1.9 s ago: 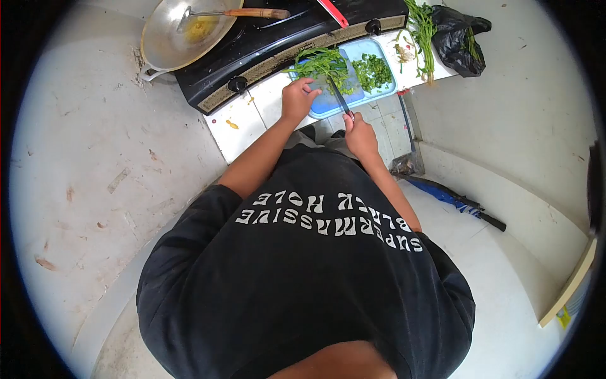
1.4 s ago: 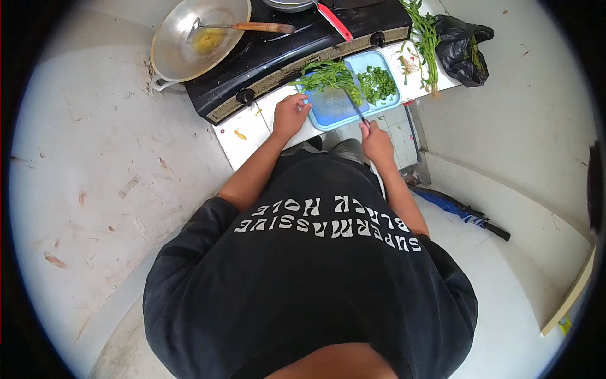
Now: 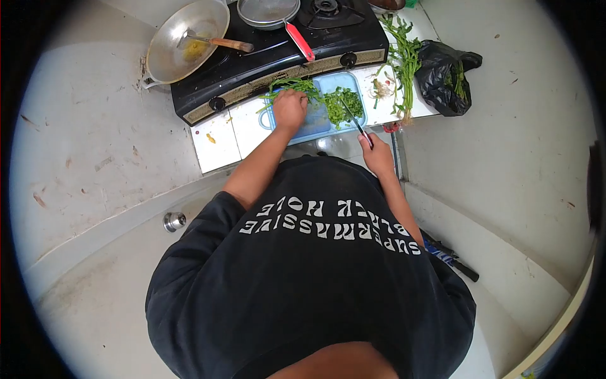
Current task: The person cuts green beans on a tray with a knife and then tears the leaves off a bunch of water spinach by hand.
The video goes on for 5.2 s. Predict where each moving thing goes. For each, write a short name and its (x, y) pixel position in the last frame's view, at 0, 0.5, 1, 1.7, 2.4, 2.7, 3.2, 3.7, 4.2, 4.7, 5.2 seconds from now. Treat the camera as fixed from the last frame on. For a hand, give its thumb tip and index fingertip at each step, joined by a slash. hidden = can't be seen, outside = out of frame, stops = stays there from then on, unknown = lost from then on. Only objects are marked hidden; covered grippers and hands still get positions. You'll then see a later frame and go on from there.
kitchen knife with dark red handle: (359, 127) (363, 122) (366, 119) (361, 118) (332, 130) (313, 99) (355, 120) (360, 127) (354, 121) (358, 122) (356, 126)
left hand: (305, 100)/(303, 96) (304, 103)/(306, 90) (299, 91)/(297, 86) (304, 115)/(304, 108) (277, 89)/(273, 84) (269, 95)/(264, 88) (288, 120)/(289, 113) (302, 113)/(303, 108) (295, 111)/(296, 106) (289, 103)/(286, 90) (286, 99)/(283, 96)
right hand: (360, 137)/(365, 140) (365, 134)/(369, 138) (367, 130)/(370, 132) (364, 130)/(366, 133) (341, 137)/(348, 137) (324, 107)/(333, 107) (358, 127)/(366, 133) (362, 134)/(367, 139) (359, 130)/(364, 131) (363, 132)/(366, 132) (361, 136)/(365, 138)

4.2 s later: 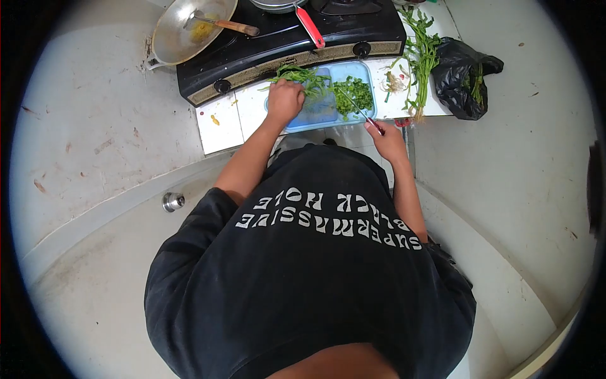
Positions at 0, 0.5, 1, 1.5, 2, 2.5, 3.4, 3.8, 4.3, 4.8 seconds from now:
left hand: (302, 98)/(303, 93) (296, 90)/(294, 77) (293, 86)/(290, 82) (289, 111)/(289, 109) (303, 108)/(301, 101) (293, 102)/(294, 96) (300, 96)/(295, 92) (300, 87)/(296, 86) (296, 102)/(293, 96) (308, 111)/(298, 95)

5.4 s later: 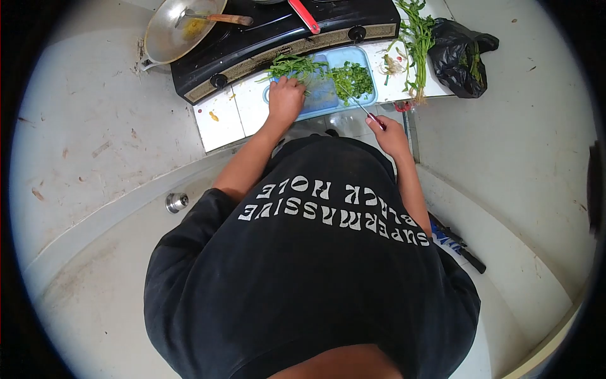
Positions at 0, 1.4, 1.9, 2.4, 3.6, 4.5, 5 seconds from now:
kitchen knife with dark red handle: (363, 108) (349, 108) (324, 79) (322, 99) (344, 119) (334, 109) (337, 114)
left hand: (300, 96)/(303, 91) (302, 97)/(303, 94) (297, 100)/(299, 95) (295, 102)/(290, 90) (325, 90)/(327, 85) (324, 86)/(325, 81) (327, 92)/(326, 86)
right hand: (368, 119)/(373, 122) (356, 117)/(361, 120) (333, 87)/(342, 91) (331, 111)/(341, 116) (343, 129)/(346, 133) (336, 126)/(336, 133) (338, 129)/(336, 136)

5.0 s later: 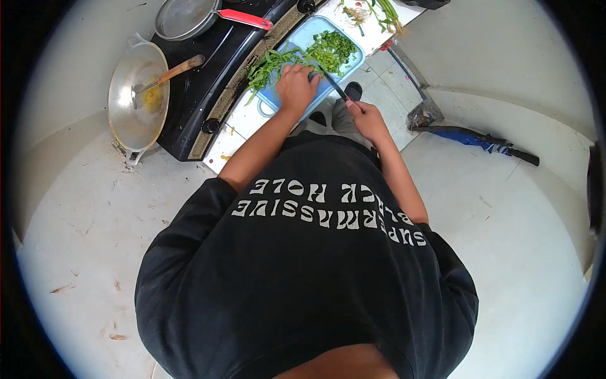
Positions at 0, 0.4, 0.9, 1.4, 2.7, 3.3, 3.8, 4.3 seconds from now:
right hand: (348, 103)/(349, 110) (348, 101)/(350, 106) (345, 105)/(350, 110) (347, 110)/(354, 112) (345, 104)/(349, 99) (349, 99)/(352, 94) (341, 106)/(344, 100) (347, 105)/(350, 102)

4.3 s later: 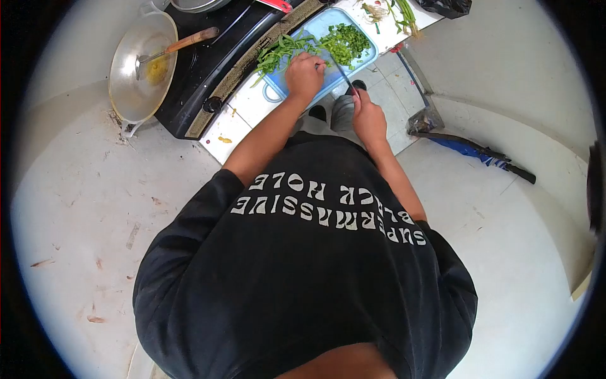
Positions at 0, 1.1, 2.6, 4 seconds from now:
kitchen knife with dark red handle: (346, 79) (343, 75) (331, 79) (330, 77)
left hand: (323, 67)/(322, 65) (321, 67)/(321, 65) (317, 69)/(315, 68) (309, 74)/(305, 71)
right hand: (356, 99)/(358, 96) (352, 93)/(355, 88) (340, 97)/(344, 93) (342, 97)/(345, 91)

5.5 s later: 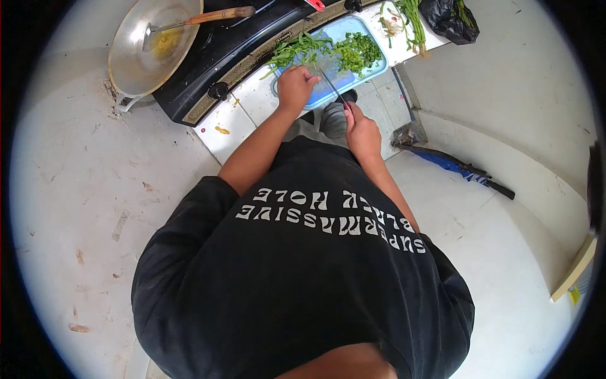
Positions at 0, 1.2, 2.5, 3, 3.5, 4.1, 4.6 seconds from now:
kitchen knife with dark red handle: (335, 90) (338, 86) (340, 90) (363, 77) (367, 54) (367, 45) (366, 44)
left hand: (320, 79)/(307, 79) (318, 85)/(304, 86) (306, 94)/(296, 91) (304, 82)/(297, 78) (304, 60)/(298, 49) (310, 45)/(311, 42) (307, 64)/(302, 53)
right hand: (347, 111)/(348, 105) (347, 108)/(349, 101) (349, 111)/(350, 106) (369, 94)/(369, 89) (379, 71)/(381, 62) (382, 58)/(381, 47) (381, 58)/(380, 47)

